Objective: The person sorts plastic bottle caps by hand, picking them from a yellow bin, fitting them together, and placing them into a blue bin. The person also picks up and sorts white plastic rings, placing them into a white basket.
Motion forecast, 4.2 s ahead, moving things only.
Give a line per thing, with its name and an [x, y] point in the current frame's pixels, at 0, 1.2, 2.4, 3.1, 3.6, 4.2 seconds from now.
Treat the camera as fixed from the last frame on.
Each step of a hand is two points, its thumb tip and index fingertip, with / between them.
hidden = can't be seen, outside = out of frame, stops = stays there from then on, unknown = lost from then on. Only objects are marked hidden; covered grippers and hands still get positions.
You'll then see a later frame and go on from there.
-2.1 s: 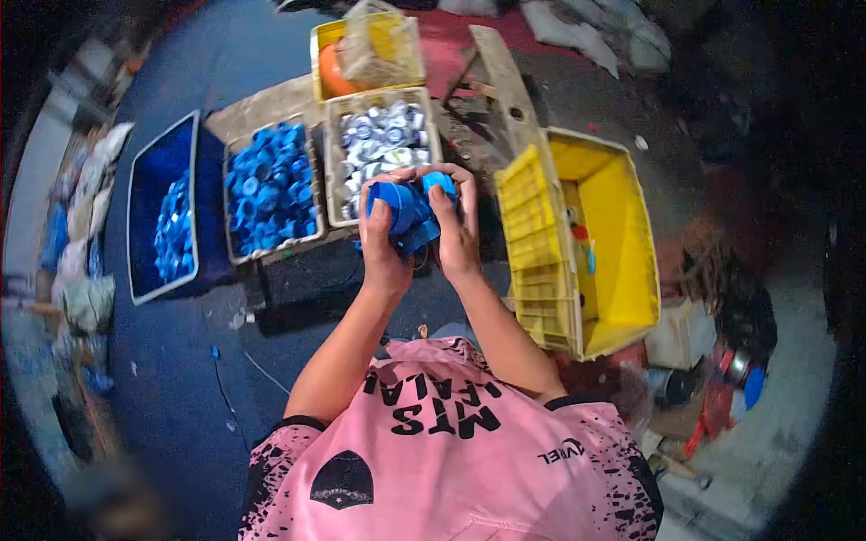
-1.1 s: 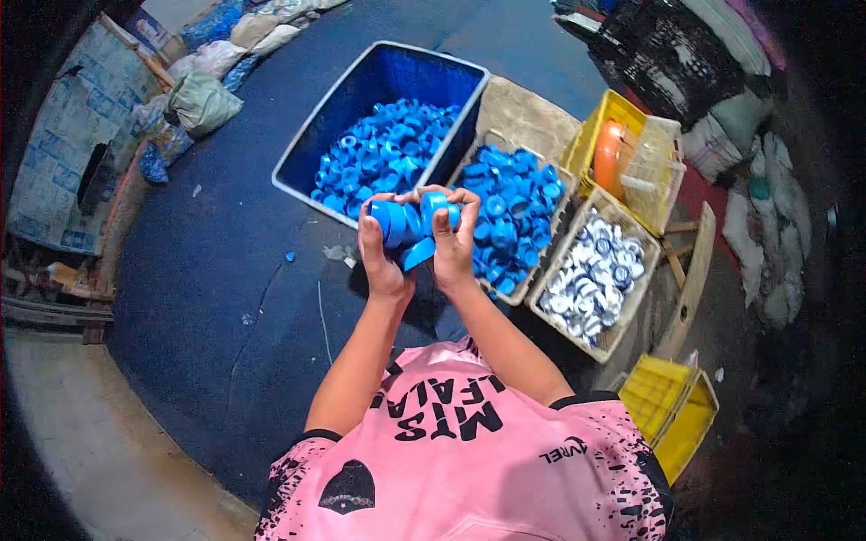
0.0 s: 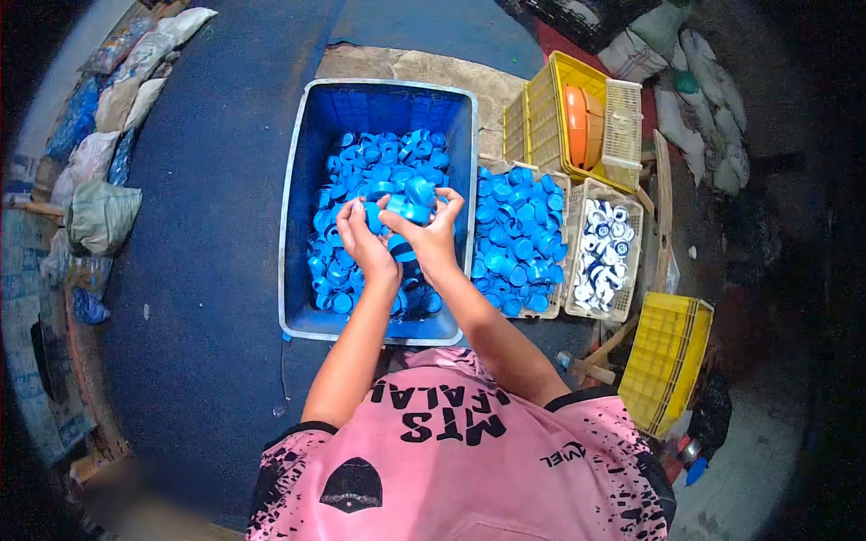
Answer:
bunch of blue bottle caps: hidden hidden hidden hidden [655, 402] [640, 383]
left hand: [355, 203]/[353, 202] [354, 184]/[373, 189] [629, 338]/[626, 343] [679, 377]/[677, 377] [687, 377]/[689, 375] [684, 376]/[688, 376]
right hand: [385, 216]/[434, 191] [387, 191]/[407, 166] [641, 387]/[638, 382] [673, 414]/[673, 412] [665, 399]/[661, 398] [637, 391]/[644, 376]

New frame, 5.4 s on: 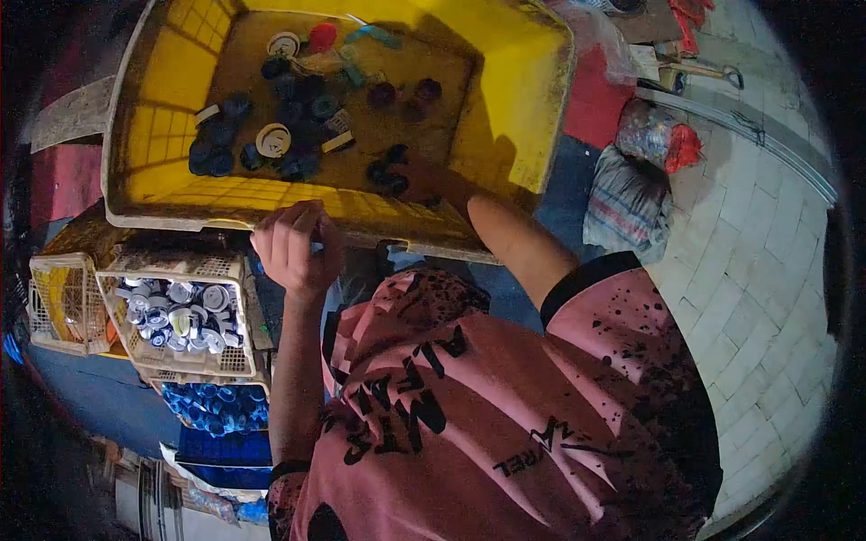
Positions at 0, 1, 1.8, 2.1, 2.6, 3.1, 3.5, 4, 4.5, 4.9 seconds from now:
bunch of blue bottle caps: [392, 173] [403, 174] [419, 170] [431, 139] [436, 141] [411, 156] [410, 152] [357, 177] [226, 367] [269, 469]
left hand: [317, 214]/[315, 207] [320, 218]/[312, 207] [282, 114]/[289, 102] [320, 95]/[361, 47] [369, 109]/[391, 57] [374, 112]/[372, 70] [331, 129]/[354, 83] [265, 179]/[303, 131] [200, 399]/[191, 353] [268, 488]/[255, 469]
right hand: [394, 198]/[381, 169] [381, 180]/[376, 144] [414, 167]/[407, 96] [413, 127]/[453, 50] [481, 83]/[453, 53] [436, 99]/[404, 67] [459, 70]/[416, 58] [424, 77]/[368, 81] [178, 342]/[183, 325] [238, 478]/[237, 452]

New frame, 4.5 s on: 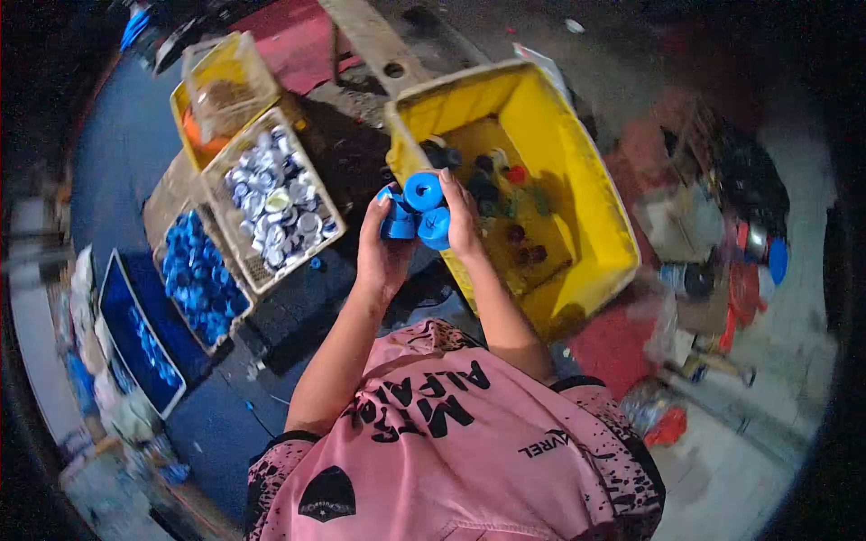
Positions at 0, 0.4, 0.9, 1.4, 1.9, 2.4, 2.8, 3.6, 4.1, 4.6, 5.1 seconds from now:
bunch of blue bottle caps: [417, 210] [263, 306] [196, 418] [152, 415] [112, 399] [100, 385] [98, 381] hidden hidden hidden hidden
left hand: [381, 199]/[398, 188] [237, 315]/[248, 296] [184, 425]/[187, 415] [144, 425]/[145, 416] [108, 408]/[108, 395] [96, 394]/[96, 377] [92, 391]/[93, 373] [106, 370]/[111, 359] [137, 346]/[144, 339] [207, 345]/[219, 342] [325, 249]/[333, 255]
right hand: [446, 172]/[422, 176] [256, 271]/[263, 270] [174, 402]/[184, 396] [135, 399]/[146, 399] [100, 388]/[108, 387] [92, 371]/[94, 370] [95, 369]/[96, 364] [111, 364]/[115, 358] [196, 393]/[197, 388] [297, 417]/[301, 408] [373, 360]/[380, 353]

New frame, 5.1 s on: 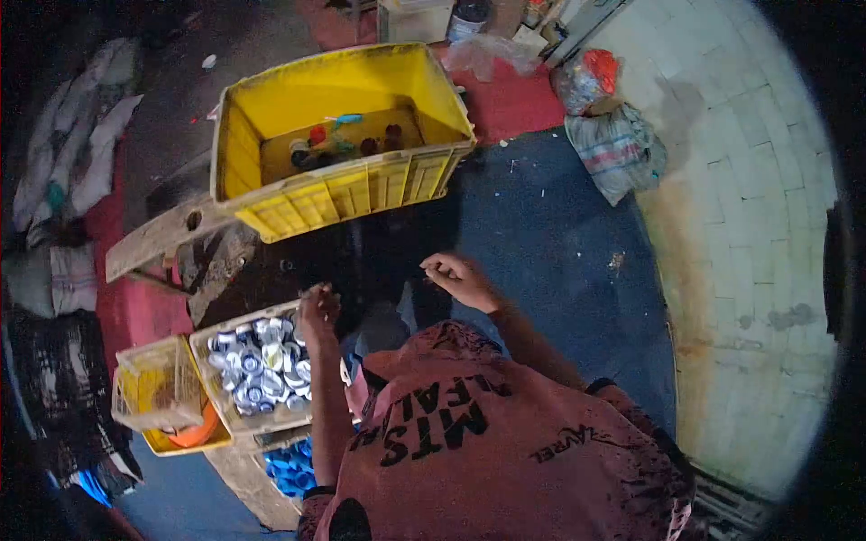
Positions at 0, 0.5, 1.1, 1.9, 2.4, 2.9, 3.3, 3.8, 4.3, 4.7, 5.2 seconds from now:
dark blue flip-top cap: hidden hidden hidden hidden [304, 113] [282, 127] [264, 139] [266, 140] [266, 136] [269, 142] [298, 123]
bunch of blue bottle caps: hidden hidden hidden hidden hidden hidden hidden hidden hidden [345, 153] [334, 116]
left hand: [313, 290]/[322, 287] [281, 176]/[281, 172] [313, 139]/[312, 137] [317, 130]/[317, 129] [287, 96]/[301, 96] [252, 124]/[272, 111] [234, 139]/[252, 127] [235, 138]/[254, 128] [237, 134]/[256, 124] [240, 142]/[258, 129] [268, 118]/[286, 111]
right hand: [430, 270]/[426, 264] [427, 106]/[426, 102] [412, 172]/[416, 171] [396, 181]/[398, 177] [312, 115]/[304, 108] [321, 112]/[316, 107] [337, 185]/[330, 178] [333, 201]/[324, 181] [337, 195]/[329, 186] [342, 146]/[338, 147] [333, 115]/[330, 110]

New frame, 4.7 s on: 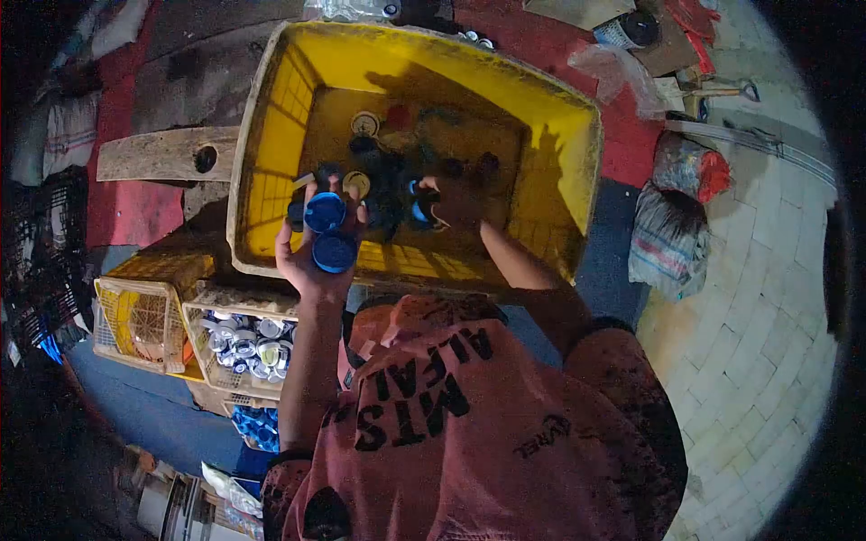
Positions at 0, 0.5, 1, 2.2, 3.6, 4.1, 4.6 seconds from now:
dark blue flip-top cap: [329, 233] [382, 209] [377, 210] [396, 233] [316, 336] hidden hidden
bunch of blue bottle caps: [424, 204] [438, 204] [415, 202] [413, 198] [346, 340] [345, 497] [371, 524]
left hand: [281, 222]/[314, 182] [336, 188]/[370, 158] [357, 186]/[373, 168] [392, 185]/[387, 192] [284, 345]/[295, 312] [335, 511]/[324, 496] [370, 529]/[364, 522]
right hand: [425, 198]/[419, 185] [438, 205]/[436, 184] [424, 210]/[420, 179] [421, 192]/[420, 191] [361, 335]/[333, 318] [337, 494]/[328, 491] [358, 529]/[358, 525]

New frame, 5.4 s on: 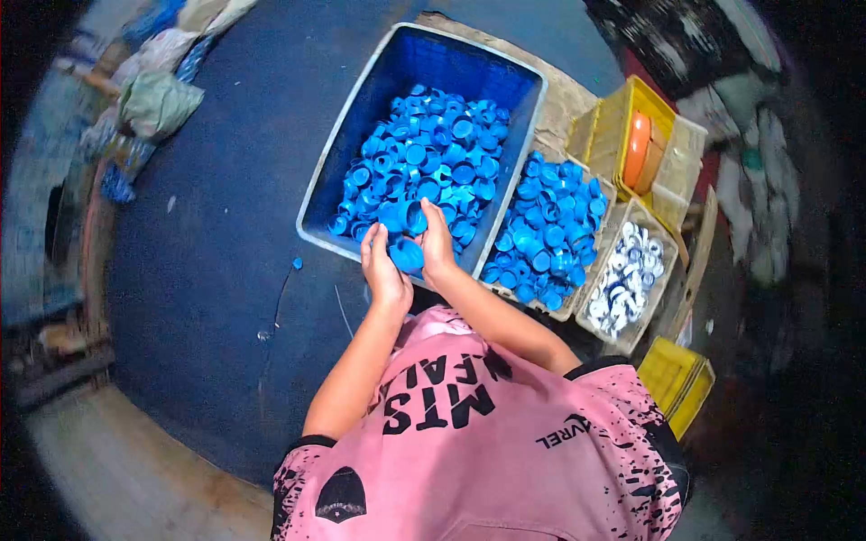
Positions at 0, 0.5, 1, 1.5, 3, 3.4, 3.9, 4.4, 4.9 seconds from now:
left hand: [379, 228]/[376, 225] [346, 196]/[351, 205] [383, 203]/[391, 207] [532, 281]/[533, 283] [692, 413]/[686, 417] [691, 418]/[685, 419] [690, 413]/[683, 413] stops
right hand: [425, 203]/[416, 204] [434, 202]/[437, 207] [480, 259]/[476, 253] [571, 363]/[569, 357] [660, 447]/[658, 446] [648, 415]/[646, 415] [652, 412]/[650, 413] [662, 393]/[662, 397] [649, 392]/[648, 392]

